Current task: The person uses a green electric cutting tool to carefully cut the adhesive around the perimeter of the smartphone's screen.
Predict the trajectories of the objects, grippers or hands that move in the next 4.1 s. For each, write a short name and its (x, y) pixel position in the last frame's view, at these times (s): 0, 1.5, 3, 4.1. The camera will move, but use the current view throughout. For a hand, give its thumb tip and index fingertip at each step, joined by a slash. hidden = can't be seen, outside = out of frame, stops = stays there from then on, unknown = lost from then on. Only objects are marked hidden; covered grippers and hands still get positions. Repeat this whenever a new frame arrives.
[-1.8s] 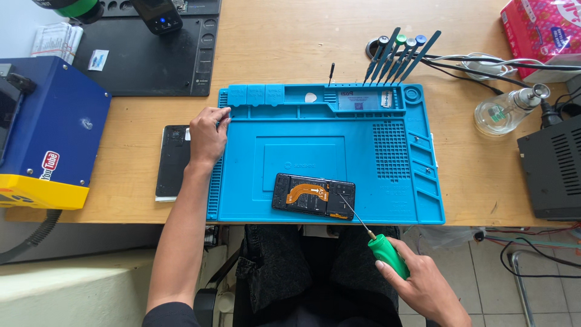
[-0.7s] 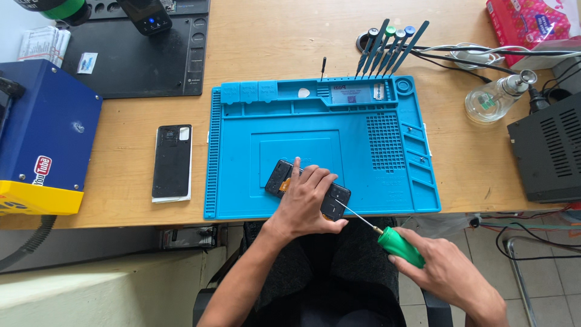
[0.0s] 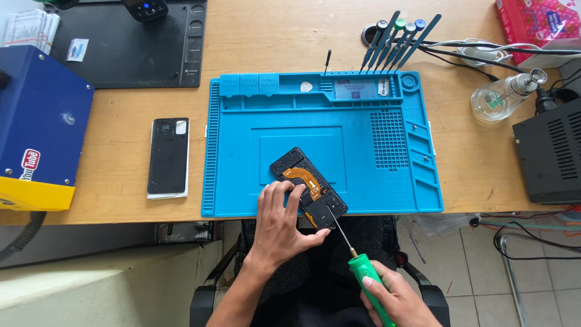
green electric cutting tool: (367, 277) (353, 280) (353, 283) (362, 265)
left hand: (328, 230)/(302, 187) (319, 224)/(326, 210) stops
right hand: (362, 277)/(348, 271) (353, 274)/(333, 267) (354, 276)/(332, 271) (363, 258)/(341, 248)

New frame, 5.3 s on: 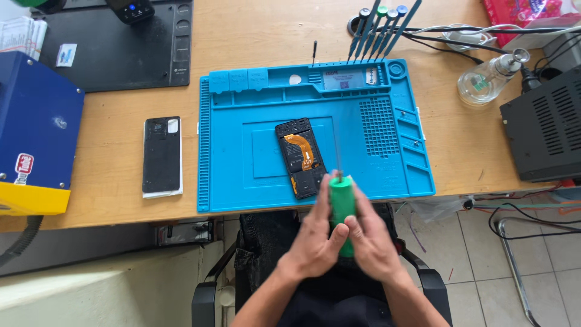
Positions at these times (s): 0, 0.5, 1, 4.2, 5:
green electric cutting tool: (342, 205) (330, 200) (331, 201) (344, 173) (333, 161)
orange charging cable: hidden outside outside (575, 310) (519, 236)
left hand: (343, 228)/(325, 175) (330, 199)/(328, 170) (333, 200)/(331, 172) (357, 199)/(323, 135) (344, 180)/(302, 132)
right hand: (351, 217)/(343, 183) (535, 218)/(530, 206) outside outside (383, 221)/(379, 227)

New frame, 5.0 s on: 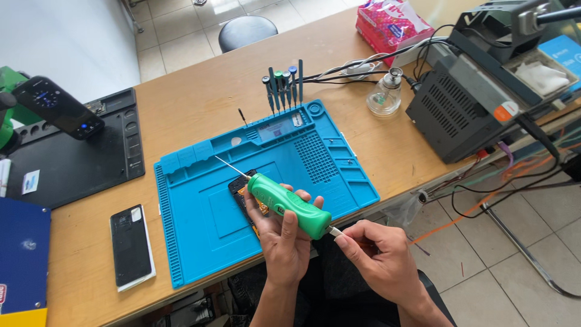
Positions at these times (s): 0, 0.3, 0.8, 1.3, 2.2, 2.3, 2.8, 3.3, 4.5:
green electric cutting tool: (280, 200) (279, 199) (272, 195) (271, 197) (286, 190) (288, 189) (290, 192) (287, 207) (332, 245)
orange charging cable: (458, 218) (448, 217) (461, 217) (466, 218) (459, 223) (461, 224) (464, 218) (454, 224) (423, 233)
left hand: (290, 213)/(250, 183) (296, 213)/(246, 183) (301, 212)/(239, 180) (300, 215)/(239, 181) (314, 203)/(253, 171) (315, 205)/(256, 169) (319, 208)/(262, 173) (317, 222)/(261, 188) (342, 280)/(311, 222)
right hand: (338, 239)/(340, 246) (335, 241)/(340, 251) (334, 237)/(340, 246) (329, 238)/(337, 248) (341, 230)/(338, 237) (340, 233)/(341, 243) (337, 232)/(339, 241) (328, 239)/(336, 251) (332, 245)/(311, 226)

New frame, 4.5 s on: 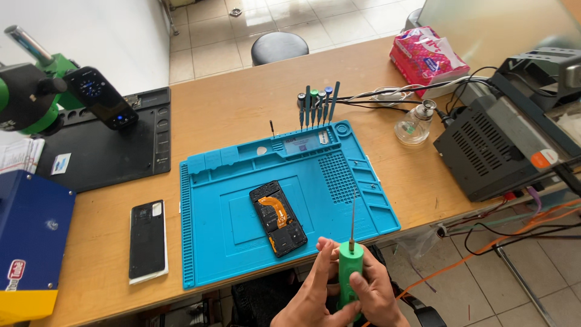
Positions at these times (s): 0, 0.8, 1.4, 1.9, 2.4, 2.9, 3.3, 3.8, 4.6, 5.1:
green electric cutting tool: (350, 269) (376, 206) (364, 204) (364, 205) (354, 211) (342, 297) (336, 319) (331, 321) (323, 308) (335, 312)
orange charging cable: (445, 268) (450, 269) (445, 268) (445, 271) (441, 270) (425, 265) (418, 267) (415, 266) stops
left hand: (357, 306)/(331, 243) (289, 256)/(262, 211) (293, 260)/(265, 213) (290, 256)/(266, 215) (290, 256)/(267, 219) (289, 255)/(268, 221) (283, 260)/(276, 248) (282, 264)/(275, 262) (282, 262)/(276, 251) (283, 262)/(287, 241)
right hand: (353, 270)/(330, 247) (382, 189)/(364, 192) (367, 185)/(353, 192) (366, 186)/(352, 192) (349, 197)/(339, 198) (331, 294)/(317, 286) (328, 317)/(314, 300) (322, 318)/(306, 304) (313, 291)/(295, 288) (325, 298)/(306, 290)

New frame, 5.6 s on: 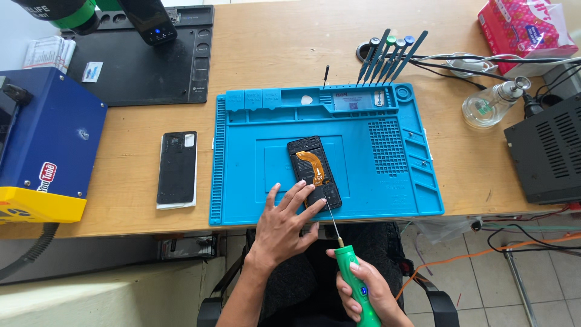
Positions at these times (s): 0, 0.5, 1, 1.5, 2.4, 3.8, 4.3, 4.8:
right hand: (349, 263)/(327, 252) (351, 264)/(329, 253) (350, 261)/(329, 250) (344, 262)/(329, 248) (343, 258)/(329, 245) (344, 261)/(331, 248) (343, 263)/(331, 249) (357, 268)/(339, 253)

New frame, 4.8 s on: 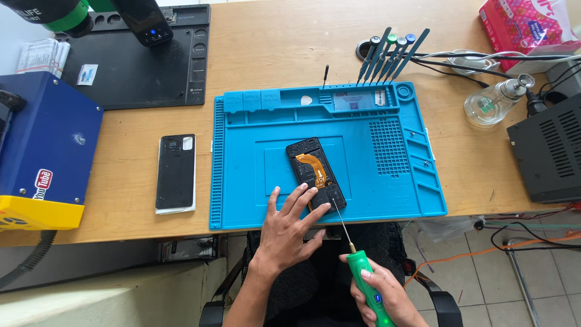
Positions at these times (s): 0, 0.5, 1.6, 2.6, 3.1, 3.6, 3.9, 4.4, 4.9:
green electric cutting tool: (367, 282) (362, 281) (360, 281) (364, 291) (365, 290) (366, 290) (377, 276) (389, 273) (369, 283)
opened smartphone with orange flex cable: (316, 176) (316, 176) (316, 176) (316, 176) (316, 176) (316, 176) (316, 176) (317, 175) (329, 181)
left hand: (326, 232)/(330, 205) (326, 232)/(329, 205) (326, 231)/(329, 204) (325, 233)/(328, 212) (323, 236)/(329, 217) (321, 222)/(329, 207) (323, 221)/(326, 202) (355, 204)/(311, 174) (327, 224)/(319, 181)
right hand: (359, 270)/(340, 255) (356, 268)/(336, 257) (354, 268)/(335, 257) (357, 280)/(336, 268) (359, 276)/(335, 268) (358, 286)/(339, 267) (370, 261)/(348, 249) (382, 258)/(361, 245) (359, 275)/(339, 260)

